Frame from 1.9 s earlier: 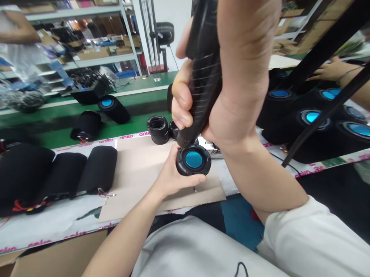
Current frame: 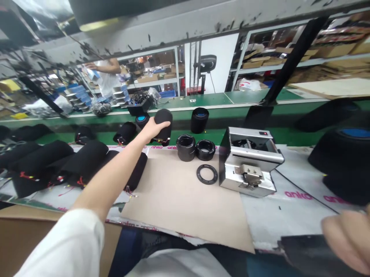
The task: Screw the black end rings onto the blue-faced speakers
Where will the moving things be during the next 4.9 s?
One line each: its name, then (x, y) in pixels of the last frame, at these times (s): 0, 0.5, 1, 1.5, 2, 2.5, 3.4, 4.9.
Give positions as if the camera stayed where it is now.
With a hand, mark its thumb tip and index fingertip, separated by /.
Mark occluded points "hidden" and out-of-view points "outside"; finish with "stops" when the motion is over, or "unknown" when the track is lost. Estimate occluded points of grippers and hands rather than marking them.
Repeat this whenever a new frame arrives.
black corded electric screwdriver: hidden outside (197, 188) (208, 192) (212, 197) (230, 185) (234, 177) (206, 185)
black blue-faced speaker: (163, 125) (165, 133) stops
black blue-faced speaker: (142, 122) (147, 125) (150, 144) (155, 178) (166, 182) (179, 188) (184, 195) (181, 195)
black plastic end ring: (207, 174) (207, 174) (207, 174) (202, 196) (209, 194) (201, 176) (199, 177) (185, 193)
left hand: (170, 123)/(162, 119) (167, 113)/(154, 106) unknown

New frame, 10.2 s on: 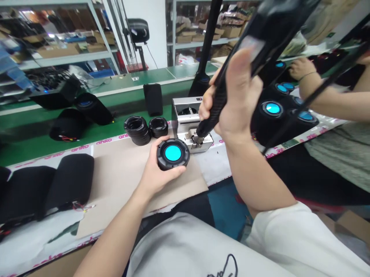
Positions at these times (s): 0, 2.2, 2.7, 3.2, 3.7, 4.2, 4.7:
black corded electric screwdriver: (240, 69) hidden hidden hidden (138, 111) (134, 117) (138, 151)
black blue-faced speaker: (173, 155) (120, 151) (115, 115) (120, 113) stops
black blue-faced speaker: (94, 109) (94, 109) (94, 109) (72, 111) (80, 158) (103, 173) (125, 175)
black plastic end ring: (173, 153) (110, 134) hidden hidden hidden hidden hidden
black plastic end ring: hidden hidden hidden hidden (130, 124) (128, 127) (127, 171)
left hand: (187, 167)/(168, 138) (133, 155)/(109, 135) (118, 102)/(110, 101) (80, 97)/(58, 97) (106, 160)/(66, 125) (132, 179)/(103, 154) (147, 186)/(122, 151)

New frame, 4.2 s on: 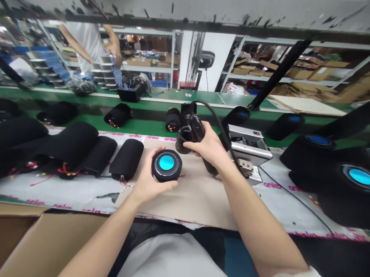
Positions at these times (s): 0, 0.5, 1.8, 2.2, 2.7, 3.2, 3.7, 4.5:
black corded electric screwdriver: (195, 129) (199, 160) (211, 171) (215, 173) (205, 176) (207, 174) (208, 177) outside
black blue-faced speaker: (166, 165) (181, 174) (185, 176) (188, 177) (185, 179) (186, 179) (186, 182) (199, 178)
black plastic end ring: (186, 135) (183, 172) (186, 176) (188, 176) (185, 178) (186, 178) (186, 180) (193, 177)
left hand: (178, 180)/(162, 148) (189, 194)/(178, 153) (202, 195)/(172, 150) (206, 197)/(171, 153) (204, 201)/(169, 155) (203, 203)/(173, 159) (202, 203)/(179, 163) (206, 191)/(193, 158)
right hand: (184, 145)/(193, 126) (197, 187)/(182, 160) (194, 194)/(192, 155) (190, 192)/(196, 159) (191, 194)/(191, 166) (190, 192)/(192, 165) (191, 195)/(193, 165) outside

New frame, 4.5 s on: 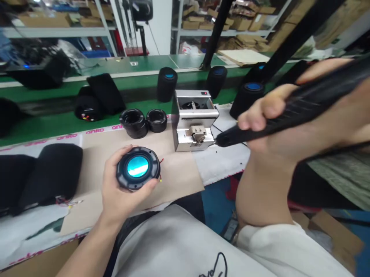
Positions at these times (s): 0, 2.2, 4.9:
black corded electric screwdriver: (301, 106) (251, 77) hidden
black blue-faced speaker: (139, 169) (169, 158) (167, 154)
black plastic end ring: (138, 167) (169, 155) (167, 149)
left hand: (159, 175)/(132, 146) (187, 172)/(165, 139) (182, 163)/(165, 135)

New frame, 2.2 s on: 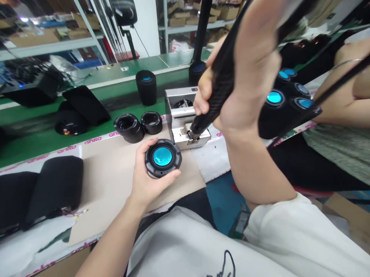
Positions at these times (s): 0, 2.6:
left hand: (182, 171)/(157, 142) (177, 163)/(157, 137)

